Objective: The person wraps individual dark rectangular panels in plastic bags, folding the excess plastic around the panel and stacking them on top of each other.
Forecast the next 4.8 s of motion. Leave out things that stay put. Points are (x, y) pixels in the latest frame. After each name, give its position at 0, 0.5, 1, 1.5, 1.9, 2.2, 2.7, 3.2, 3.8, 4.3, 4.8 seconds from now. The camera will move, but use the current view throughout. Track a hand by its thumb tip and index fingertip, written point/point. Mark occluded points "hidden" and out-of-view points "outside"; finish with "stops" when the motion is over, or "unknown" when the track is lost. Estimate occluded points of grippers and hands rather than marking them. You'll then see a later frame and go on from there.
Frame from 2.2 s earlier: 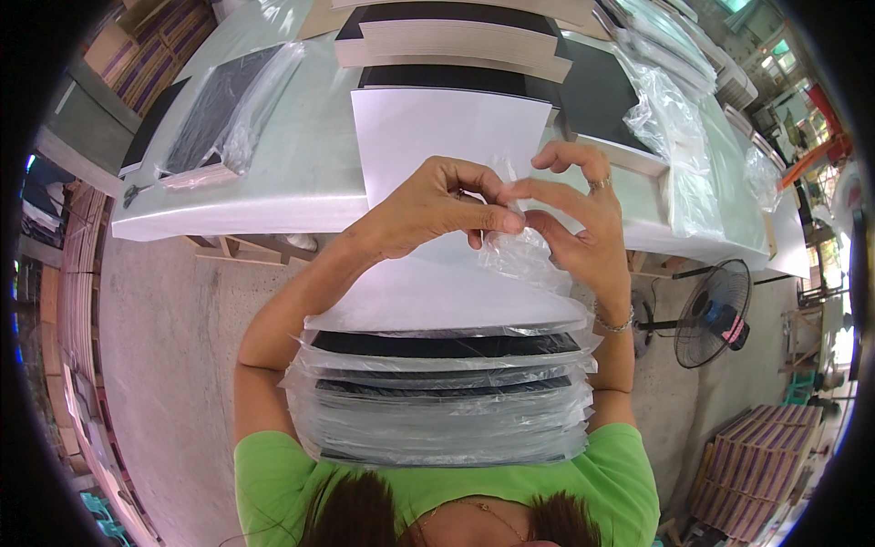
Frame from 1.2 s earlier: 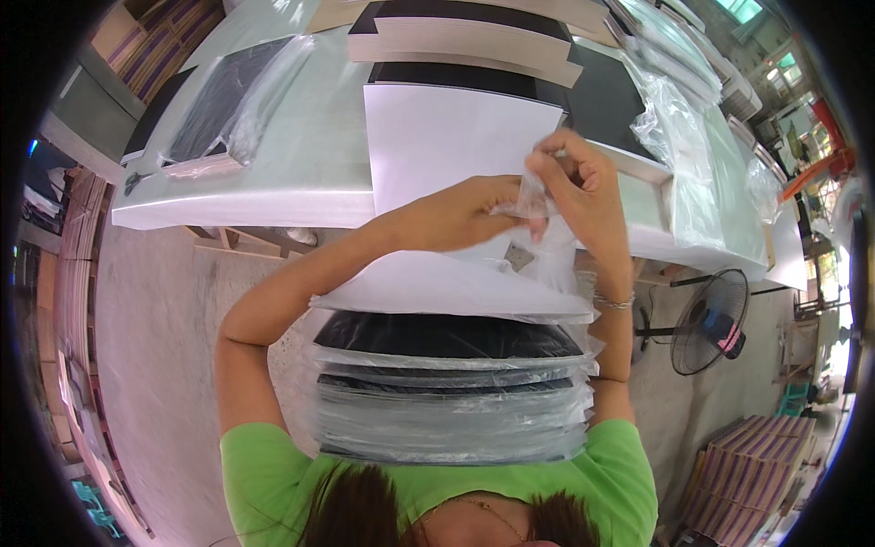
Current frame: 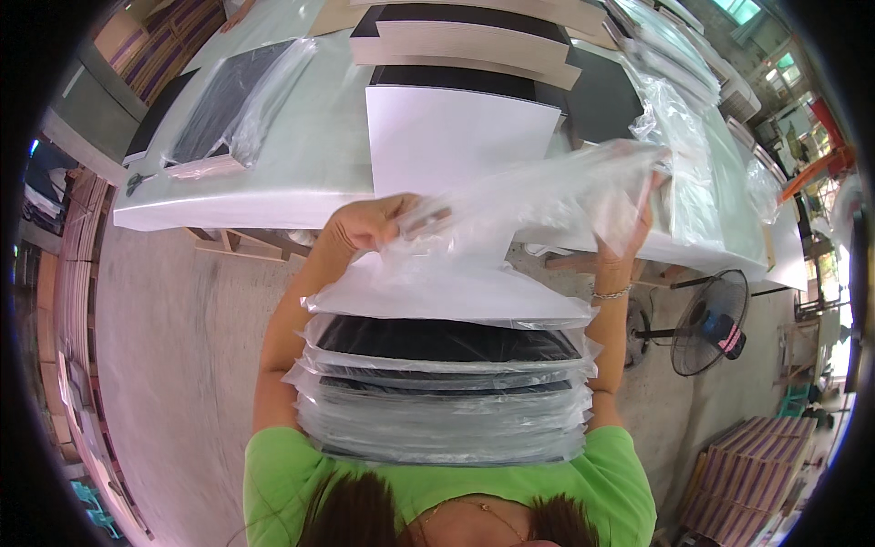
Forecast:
clear plastic bag: (526, 202) (444, 186) (464, 122) (439, 155) (447, 232) (445, 297) (448, 306) stops
black and white rectangular panel: (458, 157) (458, 157) (456, 172) (448, 195) (447, 237) (445, 301) (448, 309) stops
clear plastic bag: hidden hidden hidden hidden hidden hidden hidden (697, 220) (640, 188) (561, 196) (492, 208)
left hand: (406, 223)/(443, 203) (311, 108)/(344, 87) (357, 123)/(375, 81) (333, 163)/(347, 120) (342, 208)/(368, 187) (370, 252)/(382, 255) (378, 260)/(380, 261) (359, 263)/(361, 262) (499, 196)/(505, 120) (446, 168)/(448, 152) (461, 172)/(463, 170)
right hand: (632, 189)/(597, 159) (551, 237)/(517, 226) (581, 148)/(580, 119) (593, 163)/(590, 134) (573, 217)/(554, 199) (523, 260)/(516, 248) (643, 231)/(650, 225) (691, 222)/(693, 225) (622, 141)/(617, 139) (682, 180)/(693, 170) (525, 176)/(540, 134)

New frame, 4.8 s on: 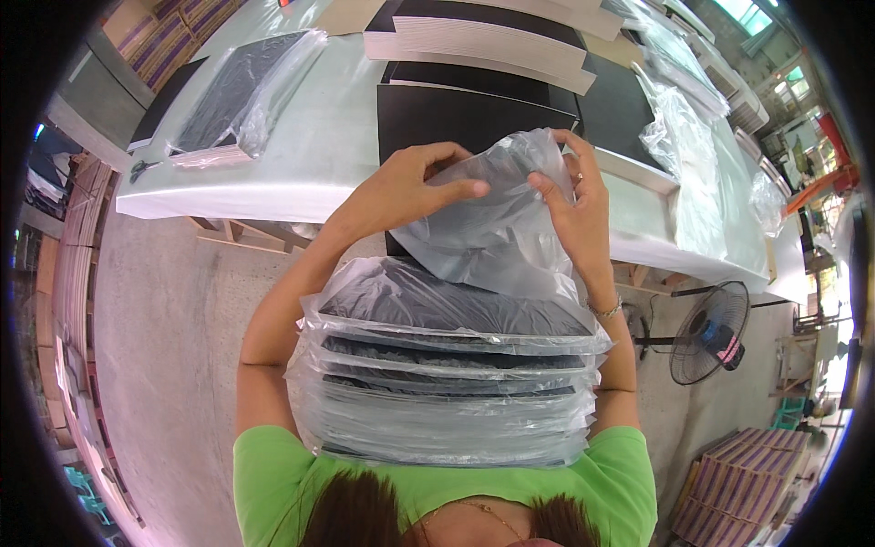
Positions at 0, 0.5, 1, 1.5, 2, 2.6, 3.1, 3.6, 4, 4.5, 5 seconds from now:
clear plastic bag: (499, 212) (491, 214) (479, 216) (485, 222) (484, 228) (471, 240) (468, 240) (460, 245) (458, 247) (465, 219) (474, 241)
left hand: (470, 174)/(471, 172) (471, 193)/(465, 200) (474, 190)/(468, 200) (356, 153)/(363, 156) (490, 214)/(481, 219) (503, 217)/(483, 217) (496, 196)/(486, 198) (492, 210)/(490, 204) (497, 214)/(484, 212) (466, 175)/(470, 192) (481, 222)/(482, 216)
right hand: (533, 181)/(550, 139) (531, 197)/(547, 168) (489, 211)/(495, 198) (695, 308)/(698, 307) (549, 220)/(545, 189) (524, 219)/(509, 205) (524, 216)/(507, 197) (521, 214)/(504, 197) (502, 214)/(500, 198) (535, 220)/(533, 204) (506, 204)/(503, 195)

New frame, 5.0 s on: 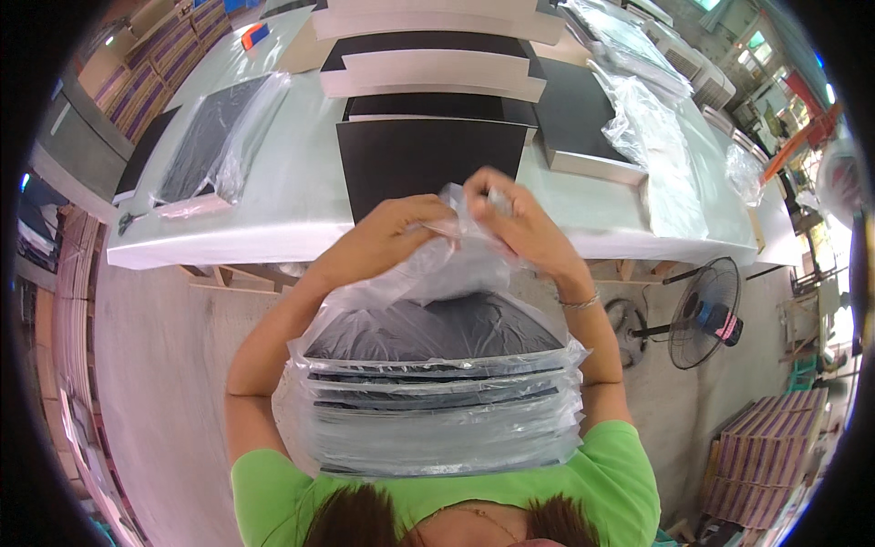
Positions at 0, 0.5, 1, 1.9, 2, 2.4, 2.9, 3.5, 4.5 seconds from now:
clear plastic bag: (444, 260) (465, 222) (416, 202) (428, 226) (455, 201) (444, 155) (432, 179) (435, 273) (433, 312)
black and white rectangular panel: (431, 171) (431, 171) (431, 171) (431, 171) (431, 171) (425, 202) (422, 223) (435, 277) (433, 315)
clear plastic bag: hidden hidden (465, 295) (474, 298) (490, 290) (476, 246) (488, 257) (513, 295) (513, 223)
left hand: (448, 241)/(450, 236) (343, 188)/(384, 193) (292, 146)/(336, 130) (293, 210)/(317, 178) (331, 198)/(333, 170) (336, 168)/(355, 112) (321, 197)/(327, 150) (353, 280)/(370, 274) (507, 211)/(493, 204)
right hand: (470, 222)/(467, 213) (552, 219)/(562, 188) (545, 233)/(515, 238) (567, 257)/(530, 250) (575, 233)/(550, 210) (555, 165)/(560, 146) (561, 182)/(554, 152) (516, 270)/(508, 266) (606, 141)/(542, 101)

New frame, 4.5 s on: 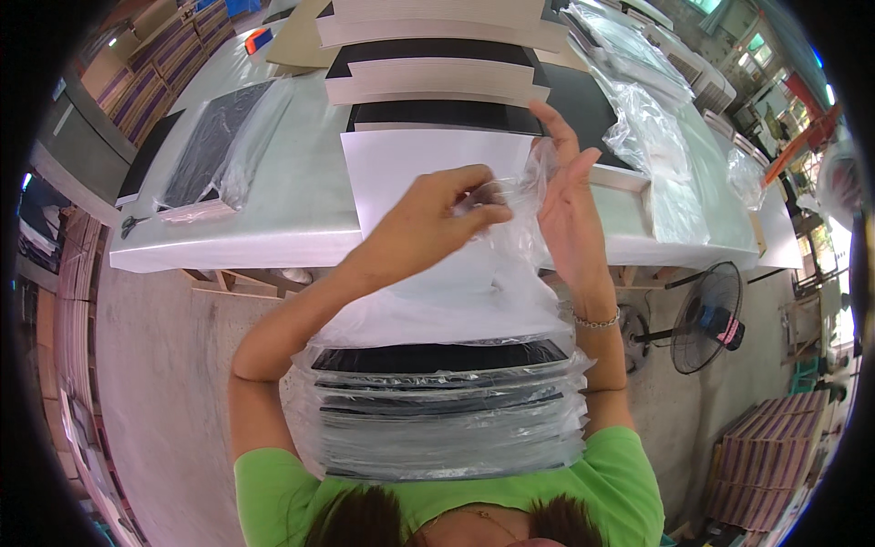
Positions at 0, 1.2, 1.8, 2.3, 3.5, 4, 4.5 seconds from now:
clear plastic bag: (513, 232) (460, 256) (483, 253) (472, 260) (467, 248) (496, 223) (464, 242)
left hand: (507, 221)/(493, 213) (490, 217)/(484, 220) (497, 228)/(485, 236) (494, 221)/(492, 239) (470, 186)/(488, 215) (396, 185)/(399, 199) (456, 206)/(454, 219)
right hand: (604, 150)/(540, 109) (499, 221)/(501, 186) (501, 232)/(506, 221) (501, 236)/(501, 229) (507, 223)/(513, 215) (598, 185)/(592, 174) (490, 212)/(488, 214)

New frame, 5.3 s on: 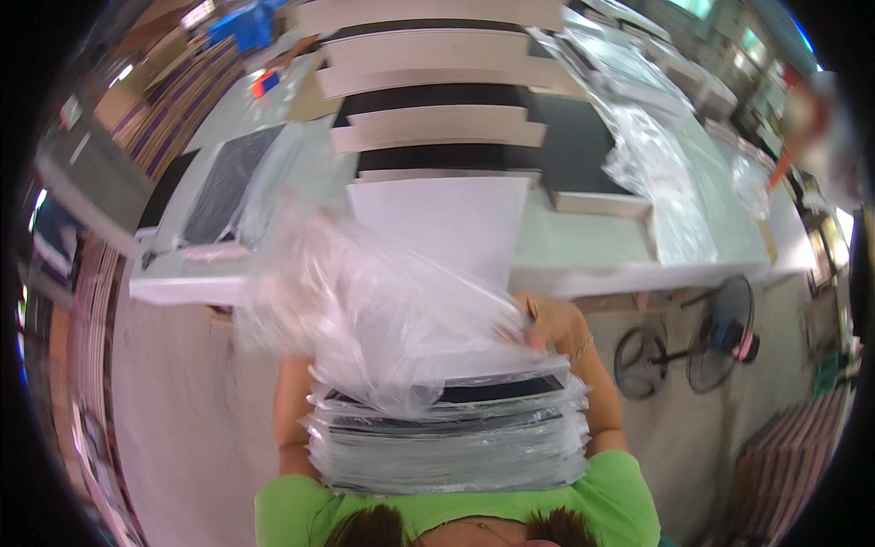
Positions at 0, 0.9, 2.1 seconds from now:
clear plastic bag: (376, 308) (399, 240) (450, 231)
black and white rectangular panel: (437, 239) (437, 239) (450, 263)
left hand: (300, 250)/(354, 231) (288, 238)/(306, 220) (360, 239)/(367, 206)
right hand: (525, 329)/(501, 317) (561, 258)/(525, 225) (569, 222)/(555, 205)

